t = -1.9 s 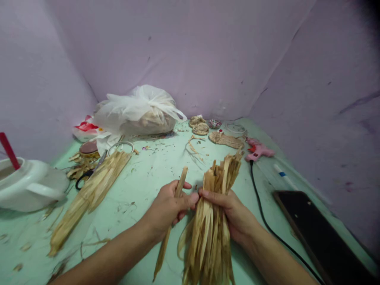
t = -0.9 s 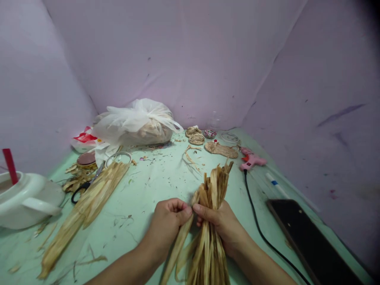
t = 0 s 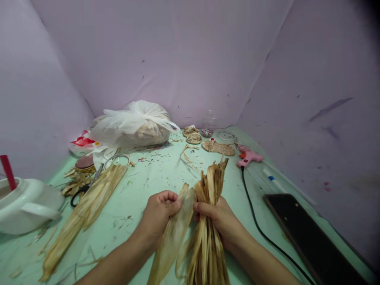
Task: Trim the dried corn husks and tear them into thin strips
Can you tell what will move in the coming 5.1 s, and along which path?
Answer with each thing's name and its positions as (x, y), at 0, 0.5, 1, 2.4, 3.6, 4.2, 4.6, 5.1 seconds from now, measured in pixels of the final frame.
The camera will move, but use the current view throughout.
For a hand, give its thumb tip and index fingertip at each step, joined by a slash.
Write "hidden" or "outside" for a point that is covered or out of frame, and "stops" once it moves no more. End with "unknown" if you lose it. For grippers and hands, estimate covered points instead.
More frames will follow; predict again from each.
bundle of corn husk strips: (208, 224) (206, 224) (206, 225) (219, 218) (206, 225) (207, 226) (207, 227) (206, 222)
thin dried corn husk: (173, 235) (180, 232) (182, 235) (143, 211) (173, 226) (185, 235) (188, 238) (127, 201)
left hand: (186, 202)/(178, 204) (189, 201)/(181, 201) (194, 207)/(188, 211) (168, 182)/(163, 184) (181, 197)/(180, 195) (193, 209)/(185, 210) (195, 212)/(187, 218) (146, 169)/(139, 172)
right hand: (193, 205)/(196, 204) (188, 209)/(188, 197) (188, 212)/(188, 201) (209, 200)/(203, 186) (192, 205)/(195, 200) (190, 210)/(190, 202) (188, 215)/(189, 208) (197, 209)/(199, 204)

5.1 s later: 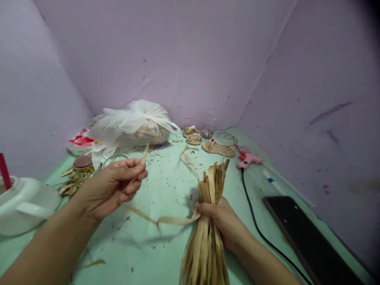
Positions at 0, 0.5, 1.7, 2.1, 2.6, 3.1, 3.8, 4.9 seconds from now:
bundle of corn husk strips: (207, 224) (206, 224) (208, 219) (208, 220) (207, 229) (211, 229) (212, 229) (209, 232)
thin dried corn husk: (128, 202) (175, 227) hidden hidden hidden hidden hidden hidden
short dried corn husk: (102, 197) (102, 197) (169, 221) (173, 219) (176, 222) (186, 199) (188, 234) (188, 238)
left hand: (147, 169)/(140, 173) (180, 200)/(178, 199) (160, 188)/(160, 195) (160, 173)/(157, 157) (144, 157)/(145, 157) (179, 205)/(177, 211) (193, 208)/(184, 196) (199, 211)/(194, 212)
right hand: (198, 211)/(200, 206) (194, 208)/(191, 201) (192, 206)/(197, 210) (190, 205)/(194, 207) (192, 207)/(197, 207) (196, 202)/(202, 204) (195, 204)/(193, 194) (190, 214)/(189, 205)

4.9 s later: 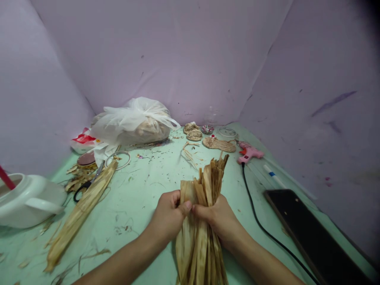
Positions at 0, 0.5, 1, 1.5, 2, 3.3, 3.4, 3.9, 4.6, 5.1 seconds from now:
bundle of corn husk strips: (208, 223) (211, 221) (223, 216) (206, 221) (209, 222) (210, 219) (210, 221) (201, 220) (206, 218) (209, 219)
short dried corn husk: (187, 228) (180, 215) (120, 194) (178, 236) (188, 232) (137, 220) (129, 218) hidden hidden hidden
long dried corn husk: (83, 211) (83, 211) (83, 211) (83, 211) (83, 211) (83, 211) (83, 211) (83, 211) (67, 196) (183, 230)
left hand: (198, 203)/(193, 205) (186, 192)/(178, 197) (152, 178)/(142, 178) (199, 208)/(197, 198) (196, 207)/(188, 209) unknown
right hand: (190, 207)/(189, 198) (199, 199)/(201, 195) (211, 191)/(212, 189) (191, 204)/(191, 196) (191, 205)/(193, 197) (199, 202)/(203, 200) (197, 205)/(199, 199) (194, 217)/(191, 206) (191, 208)/(193, 202) (192, 203)/(190, 199)

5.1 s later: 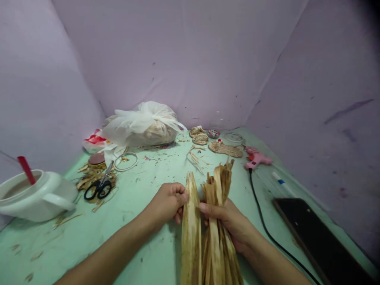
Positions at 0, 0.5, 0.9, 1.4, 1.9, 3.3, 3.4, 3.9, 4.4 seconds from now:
bundle of corn husk strips: (218, 224) (217, 226) (216, 227) (219, 226) (223, 224) (230, 224) (222, 227) (215, 224) (217, 219)
long dried corn husk: (191, 234) (186, 237) (190, 238) (179, 231) (163, 186) (205, 234) (201, 236) (197, 226) (200, 219)
left hand: (195, 195)/(190, 201) (204, 212)/(202, 216) (209, 215)/(203, 218) (190, 189)/(183, 193) (171, 173)/(163, 177) (159, 157)/(152, 152) (187, 186)/(181, 185) (188, 187)/(183, 189) (100, 189)/(102, 187)
right hand: (200, 207)/(198, 202) (199, 209)/(198, 200) (200, 214)/(197, 204) (208, 202)/(210, 194) (211, 203)/(212, 198) (210, 203)/(212, 204) (202, 214)/(200, 210) (196, 216)/(190, 204) (195, 209)/(196, 203)

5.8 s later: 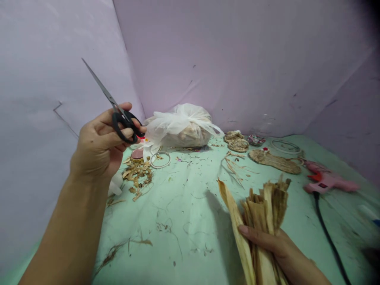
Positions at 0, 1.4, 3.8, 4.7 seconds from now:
bundle of corn husk strips: (266, 241) (265, 232) (265, 243) (263, 245)
long dried corn husk: (241, 236) (244, 222) (244, 232) (224, 238)
black-handled scissors: (117, 109) (194, 199) (149, 172) (149, 172)
left hand: (138, 134)/(133, 107) (187, 210)/(202, 203) (200, 175)/(198, 178) (229, 206)/(227, 201)
right hand: (239, 224)/(230, 214) (239, 209)/(232, 194) (244, 217)/(234, 214) (239, 220)/(233, 214)

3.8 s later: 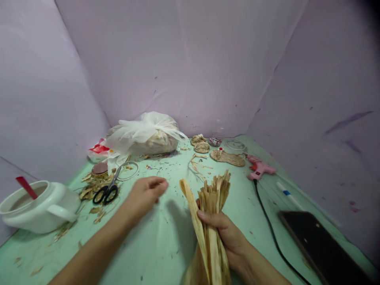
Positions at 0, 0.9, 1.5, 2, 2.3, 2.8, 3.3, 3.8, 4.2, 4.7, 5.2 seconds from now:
bundle of corn husk strips: (213, 231) (213, 233) (224, 225) (219, 228) (222, 227) (225, 237) (220, 235) (213, 236) (213, 239) (214, 242) (214, 243)
long dried corn husk: (198, 226) (184, 237) (194, 241) (199, 240) (213, 244) (197, 247) (175, 243) (180, 238) (191, 244) (190, 247) (192, 249)
left hand: (164, 182)/(164, 185) (188, 206)/(187, 202) (210, 223)/(199, 234) (205, 222)/(211, 232) (208, 228)/(213, 224) (196, 209)/(199, 210) (188, 210)/(185, 211) (188, 198)/(182, 201) (202, 218)/(192, 222) (201, 220)/(197, 223) (207, 224)/(200, 228)
right hand: (198, 213)/(192, 213) (195, 217)/(192, 212) (214, 195)/(220, 196) (210, 202)/(212, 200) (206, 209)/(213, 207) (201, 213)/(202, 211) (206, 218)/(206, 221) (199, 217)/(195, 211) (195, 219)/(193, 206) (195, 220)/(193, 208) (196, 226)/(194, 215)

